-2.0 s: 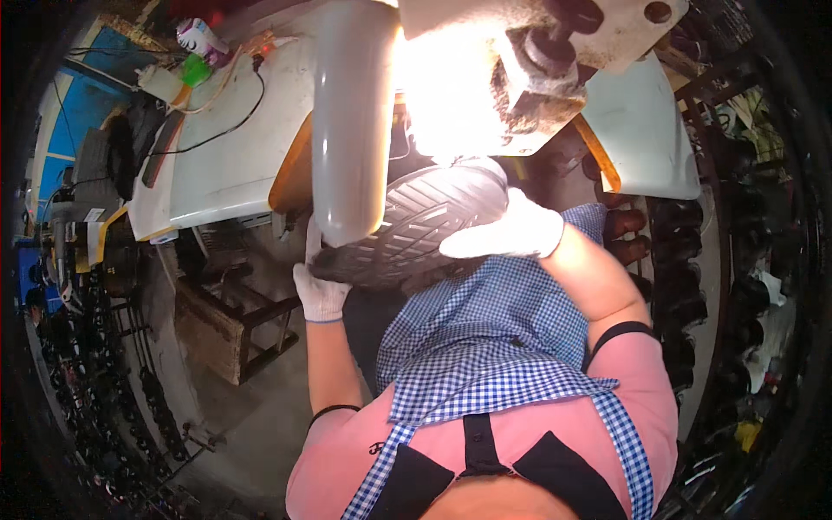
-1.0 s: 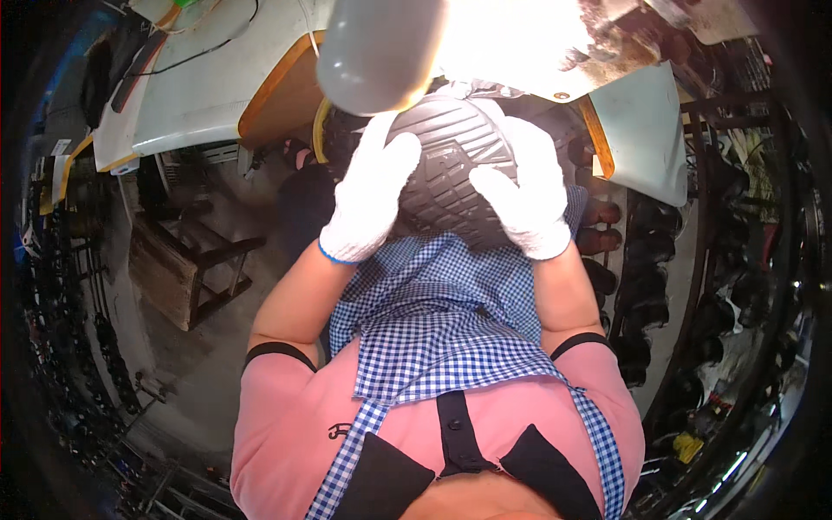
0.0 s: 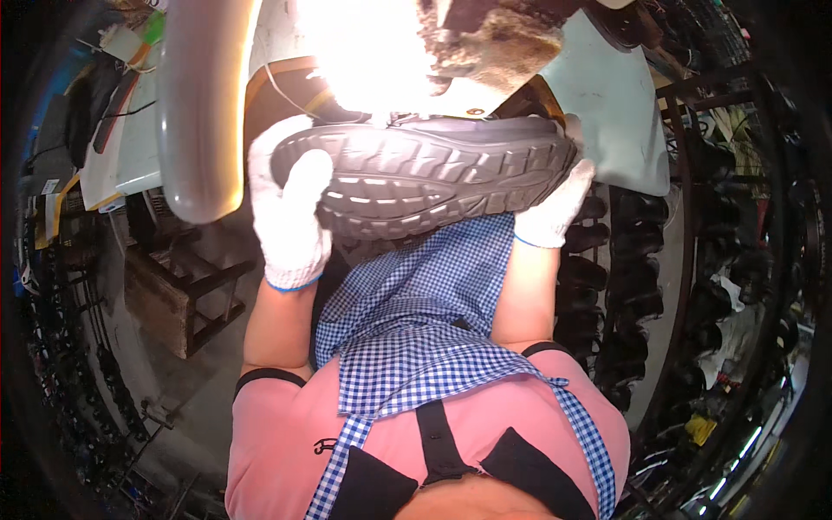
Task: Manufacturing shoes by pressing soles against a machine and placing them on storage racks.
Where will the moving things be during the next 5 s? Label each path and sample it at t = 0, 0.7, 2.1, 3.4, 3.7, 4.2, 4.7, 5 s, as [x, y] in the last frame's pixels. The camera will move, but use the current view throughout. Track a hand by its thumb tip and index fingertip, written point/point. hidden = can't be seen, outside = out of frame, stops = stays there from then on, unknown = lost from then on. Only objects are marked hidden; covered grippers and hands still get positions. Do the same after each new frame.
black sandal with treaded sole: [422, 175] [431, 188] [419, 163] [445, 197] [469, 215] [448, 216] [468, 222] [653, 162]
left hand: [322, 160]/[298, 123] [276, 154]/[279, 124] [398, 184]/[362, 137] [375, 204]/[392, 174] [355, 188]/[371, 188] [335, 231]/[325, 172] [356, 183]/[364, 162] [363, 177]/[367, 169]
right hand: [593, 164]/[560, 117] [451, 213]/[472, 152] [485, 188]/[507, 124] [542, 229]/[535, 196] [589, 227]/[568, 184] [582, 188]/[529, 152] [551, 215]/[535, 203] [660, 230]/[654, 212]

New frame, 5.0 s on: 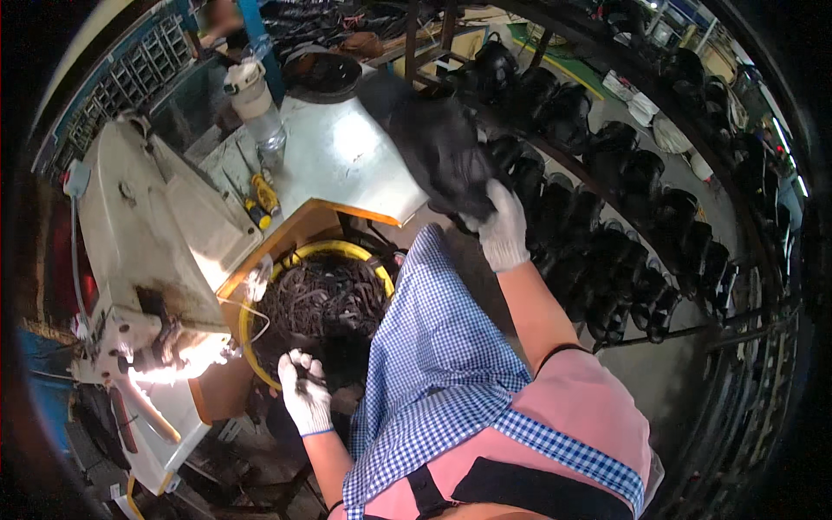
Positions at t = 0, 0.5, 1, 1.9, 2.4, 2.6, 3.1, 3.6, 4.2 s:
black sandal with treaded sole: [435, 146] [448, 50] [445, 50] hidden hidden hidden hidden hidden hidden
black sandal with treaded sole: [489, 70] [489, 70] [495, 65] [334, 355] [335, 298] [338, 300] [337, 314] [280, 362] [272, 389]
left hand: [287, 364]/[287, 356] [307, 375]/[303, 368] [319, 365]/[313, 357] [280, 390]/[286, 358] [311, 381]/[299, 308] [305, 391]/[294, 305] [296, 382]/[278, 326] [238, 415]/[220, 371] [254, 458]/[239, 408]
right hand: [491, 181]/[478, 174] [434, 53]/[426, 59] [461, 96]/[460, 84] [399, 318]/[367, 293] [419, 260]/[386, 235] [424, 267]/[390, 229] [418, 294]/[393, 235] [338, 368]/[300, 317] [307, 395]/[279, 374]

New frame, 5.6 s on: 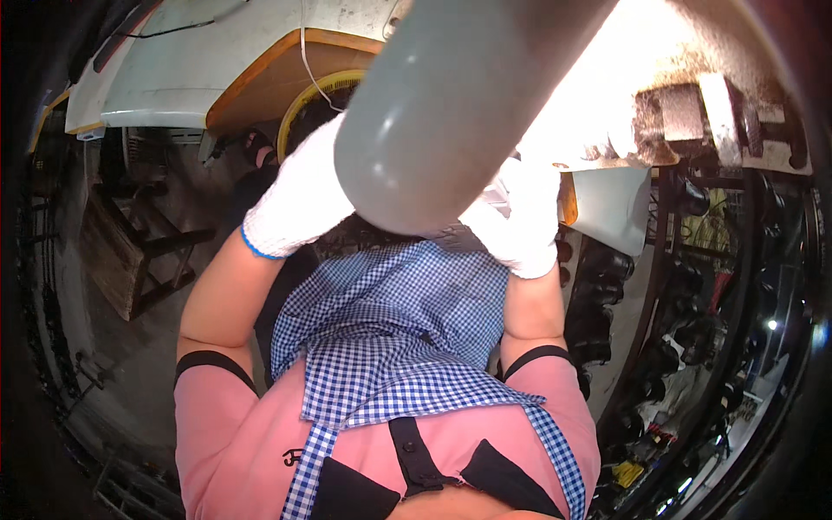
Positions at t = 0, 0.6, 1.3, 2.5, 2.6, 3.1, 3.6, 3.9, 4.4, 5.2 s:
black sandal with treaded sole: [449, 231] [470, 208] [409, 190] [482, 193] [486, 195] [683, 289] [465, 213] [467, 189] [480, 199] [706, 233]
left hand: [388, 169]/[386, 131] [361, 161]/[362, 131] [228, 132]/[256, 109] [423, 188]/[425, 144] [403, 185]/[420, 156] [368, 207]/[370, 192] [429, 222]/[432, 175] [456, 212]/[454, 153] [408, 192]/[411, 142] [355, 190]/[362, 177]
right hand: [455, 202]/[476, 152] [587, 205]/[562, 147] [400, 227]/[419, 173] [577, 226]/[582, 198] [583, 221]/[580, 196] [677, 323]/[692, 322] [546, 239]/[527, 209] [535, 207]/[523, 181] [582, 237]/[575, 204] [687, 240]/[706, 241]

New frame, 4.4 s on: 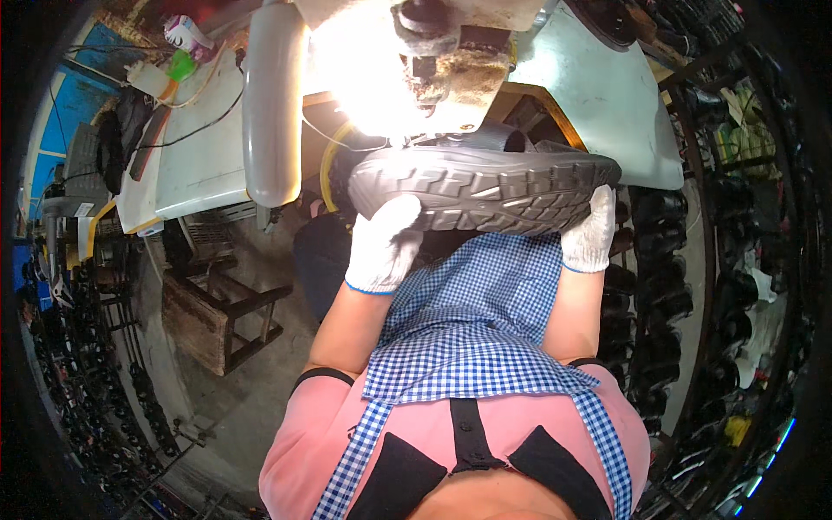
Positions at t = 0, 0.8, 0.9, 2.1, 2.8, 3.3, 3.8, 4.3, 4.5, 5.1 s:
black sandal with treaded sole: [484, 186] [727, 136] [725, 129] hidden hidden hidden hidden hidden hidden hidden
black sandal with treaded sole: [744, 206] [744, 206] [744, 206] [495, 235] [517, 187] [465, 202] [392, 198] [397, 223] [411, 218] [455, 196]
left hand: [408, 201]/[405, 160] [386, 213]/[390, 201] [386, 213]/[390, 200] [355, 197]/[387, 185] [458, 236]/[471, 156] [377, 239]/[389, 167] [289, 261]/[313, 201] [324, 212]/[379, 167] [382, 186]/[388, 158] [409, 181]/[400, 155]
right hand: [599, 188]/[586, 158] [713, 152]/[731, 145] [709, 139]/[724, 128] [523, 326]/[526, 230] [595, 222]/[580, 192] [528, 242]/[539, 204] [431, 227]/[434, 170] [419, 223]/[393, 196] [418, 209]/[398, 168] [464, 193]/[465, 143]

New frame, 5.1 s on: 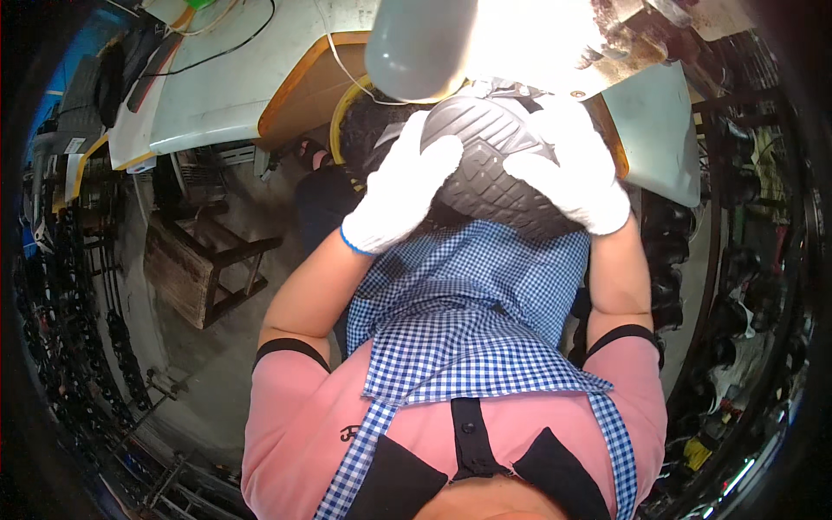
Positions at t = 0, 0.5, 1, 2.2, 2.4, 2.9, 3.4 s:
black sandal with treaded sole: [491, 166] [483, 159] [501, 158] [464, 144] [476, 140] [485, 158] [476, 149]
left hand: [451, 140]/[439, 110] [453, 145]/[430, 89] [367, 130]/[359, 99] [406, 154]/[398, 97] [480, 158]/[463, 98] [490, 165]/[464, 108] [504, 173]/[469, 93]
right hand: [509, 165]/[522, 111] [520, 144]/[526, 81] [653, 173]/[614, 98] [470, 183]/[470, 141] [482, 172]/[480, 118] [519, 214]/[556, 155] [473, 186]/[499, 146]

